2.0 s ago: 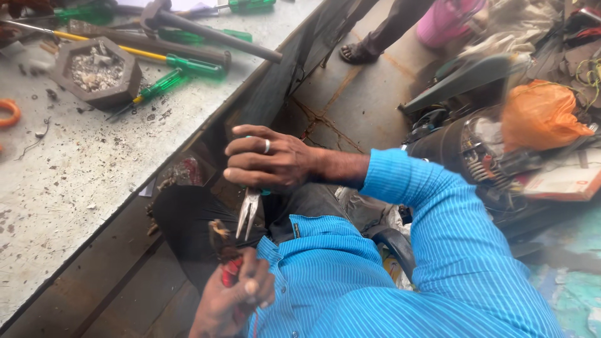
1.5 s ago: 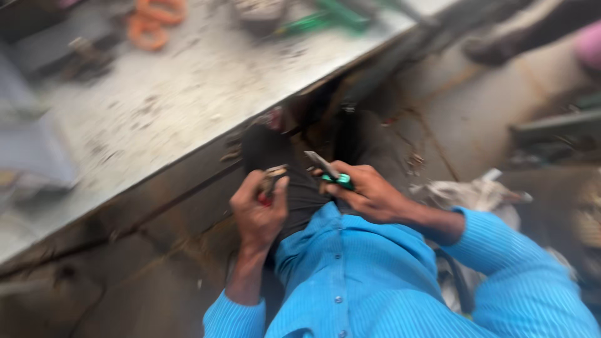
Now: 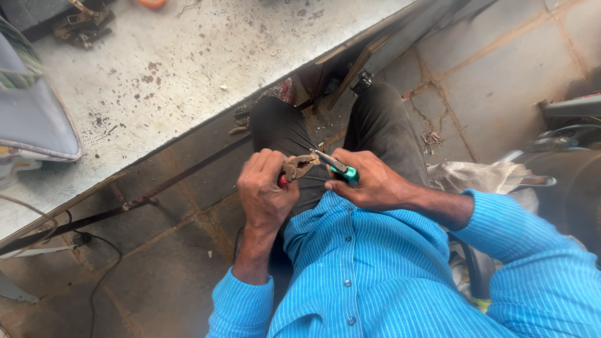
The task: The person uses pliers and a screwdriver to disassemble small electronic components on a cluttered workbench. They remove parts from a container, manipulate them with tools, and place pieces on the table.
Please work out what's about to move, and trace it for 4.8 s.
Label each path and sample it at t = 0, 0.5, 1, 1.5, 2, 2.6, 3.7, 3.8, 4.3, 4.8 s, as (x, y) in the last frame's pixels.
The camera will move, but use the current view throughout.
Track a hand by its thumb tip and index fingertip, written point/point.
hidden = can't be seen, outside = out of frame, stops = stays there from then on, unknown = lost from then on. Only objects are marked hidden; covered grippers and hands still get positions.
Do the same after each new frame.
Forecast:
red-handled pliers: (289, 174) (321, 192) (318, 197) (290, 178) (288, 177) (290, 176) (337, 212) (355, 224) (297, 184) (285, 176)
teal-handled needle-nose pliers: (340, 168) (361, 149) (373, 138) (342, 167) (344, 168) (348, 170) (374, 156) (392, 160) (356, 145) (336, 167)
small brass component: (312, 158) (328, 160) (329, 167) (311, 157) (315, 160) (313, 160) (341, 170) (368, 187) (309, 156) (306, 155)
left hand: (293, 159)/(285, 172) (361, 206)/(335, 209) (355, 219)/(330, 220) (304, 170)/(294, 179) (289, 165)/(283, 178) (296, 166)/(288, 179) (362, 248)/(341, 240) (367, 261)/(347, 249) (330, 186)/(311, 196) (298, 166)/(288, 177)
right hand: (327, 188)/(338, 179) (346, 132)/(356, 129) (358, 117)/(358, 106) (335, 183)/(334, 176) (342, 184)/(344, 181) (346, 188)/(343, 177) (357, 140)/(361, 127) (367, 127)/(374, 119) (342, 155)/(339, 138) (331, 183)/(323, 173)

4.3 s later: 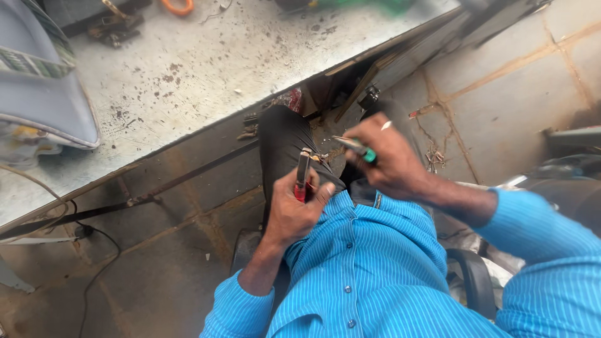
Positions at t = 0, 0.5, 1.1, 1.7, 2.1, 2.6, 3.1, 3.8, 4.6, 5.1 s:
red-handled pliers: (301, 183) (290, 175) (297, 176) (305, 196) (339, 223) (307, 192) (293, 180) (306, 191) (290, 178) (274, 166)
teal-handled needle-nose pliers: (361, 148) (339, 167) (344, 167) (342, 165) (372, 169) (362, 141) (340, 179) (347, 172) (338, 61) (287, 48)
small brass component: (315, 156) (312, 155) (314, 156) (312, 170) (349, 186) (318, 161) (315, 161) (316, 164) (293, 141) (281, 132)
left hand: (333, 186)/(315, 195) (303, 166)/(293, 175) (312, 170)/(306, 177) (339, 197)/(318, 209) (354, 265)/(335, 249) (341, 202)/(320, 209) (304, 175)/(295, 183) (336, 192)/(323, 202) (322, 192)/(307, 198) (305, 174)/(290, 181)
right hand: (347, 158)/(344, 141) (335, 184)/(327, 174) (330, 183)/(346, 181) (335, 163)/(343, 154) (348, 134)/(362, 134) (350, 141)/(350, 132) (336, 193)/(336, 189) (331, 175)/(333, 167) (329, 68)/(349, 43) (293, 74)/(295, 43)

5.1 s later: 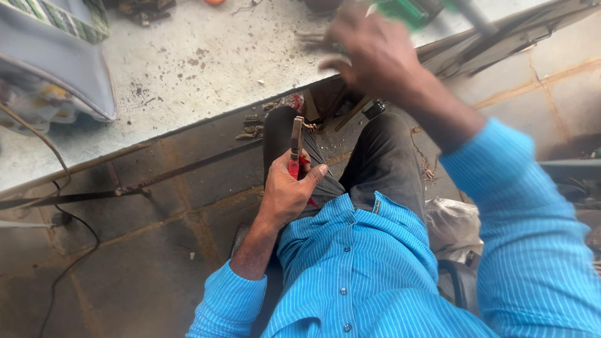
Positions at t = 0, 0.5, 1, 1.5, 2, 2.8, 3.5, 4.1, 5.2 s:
red-handled pliers: (296, 156) (293, 152) (289, 150) (274, 146) (264, 145) (284, 149) (292, 152) (282, 152) (268, 139)
teal-handled needle-nose pliers: (329, 41) (340, 32) stops
small brass component: (306, 124) (304, 119) (294, 111) (276, 108) (267, 106) (286, 109) (318, 57) hidden hidden
left hand: (325, 166)/(309, 173) (316, 160)/(309, 157) (319, 161)/(311, 162) (302, 157)/(287, 160) (293, 158)/(277, 162) (309, 166)/(300, 170) (303, 175)/(314, 152) (297, 172)/(304, 152) (280, 162)/(289, 142)
right hand: (325, 70)/(331, 40) (323, 124)/(310, 116) (310, 114)/(300, 108) (316, 100)/(306, 92) (334, 64)/(335, 64) (287, 121)/(293, 108) (319, 57)/(320, 55) (317, 45)/(318, 41) outside

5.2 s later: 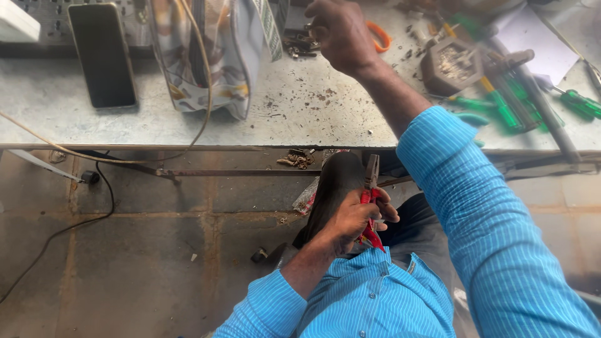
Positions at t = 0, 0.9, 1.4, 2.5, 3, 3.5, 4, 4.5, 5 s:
red-handled pliers: (369, 191) (376, 197) (390, 214) (406, 239) (384, 186) (404, 186) (381, 195) (366, 100) (369, 94)
left hand: (375, 214)/(385, 199) (379, 215)/(389, 207) (388, 234)/(401, 223) (402, 259)/(419, 253) (384, 196)/(387, 192) (393, 191)/(408, 176) (383, 193)/(394, 183) (362, 110)/(369, 82) (372, 101)/(370, 77)
right hand: (300, 15)/(294, 2) (481, 136)/(488, 131) (521, 123)/(524, 113) (553, 136)/(558, 129) (522, 93)/(531, 77) (503, 89)/(515, 75) (499, 101)/(514, 88) (527, 131)/(555, 116) outside

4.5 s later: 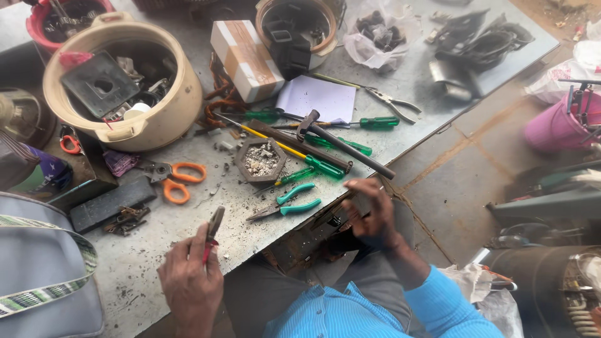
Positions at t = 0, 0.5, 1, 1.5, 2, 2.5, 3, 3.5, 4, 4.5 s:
red-handled pliers: (209, 241) (210, 229) (208, 224) (208, 222) (201, 220) (202, 217) (205, 218) (214, 196) stops
black plastic housing: (289, 49) (289, 49) (289, 49) (289, 34) (251, 10) (213, 89) (222, 84) stops
small brown-rimmed container: (299, 26) (299, 26) (299, 26) (299, 26) (299, 26) (299, 26) (297, 29) (308, 26) (312, 22) (313, 25)
left hand: (213, 250)/(202, 225) (218, 235)/(203, 216) (214, 231)/(199, 220) (214, 231)/(199, 220) (215, 230)/(201, 221) (215, 231)/(199, 220) (214, 236)/(198, 225) (232, 219)/(217, 204) (306, 32)/(309, 24) (303, 28)/(304, 16)
right hand: (343, 200)/(350, 185) (384, 109)/(391, 93) (301, 50)/(305, 23) (280, 28)/(276, 1) (256, 7)/outside (218, 96)/(210, 69) (312, 64)/(309, 51) (313, 74)/(310, 73) (314, 75)/(309, 71) (313, 83)/(313, 72)

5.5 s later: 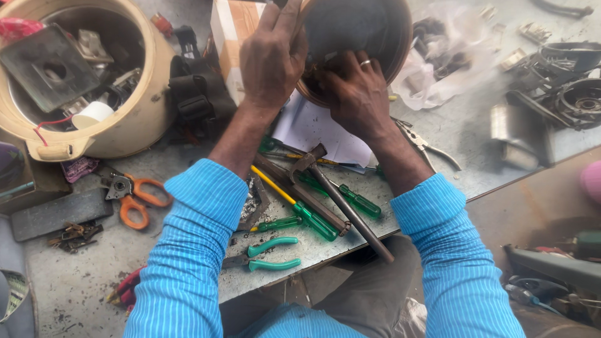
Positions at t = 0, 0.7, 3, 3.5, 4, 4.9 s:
small brown-rimmed container: (352, 45) (349, 35) hidden (341, 29) stops
right hand: (329, 88)/(319, 74) (328, 71)/(329, 58) unknown

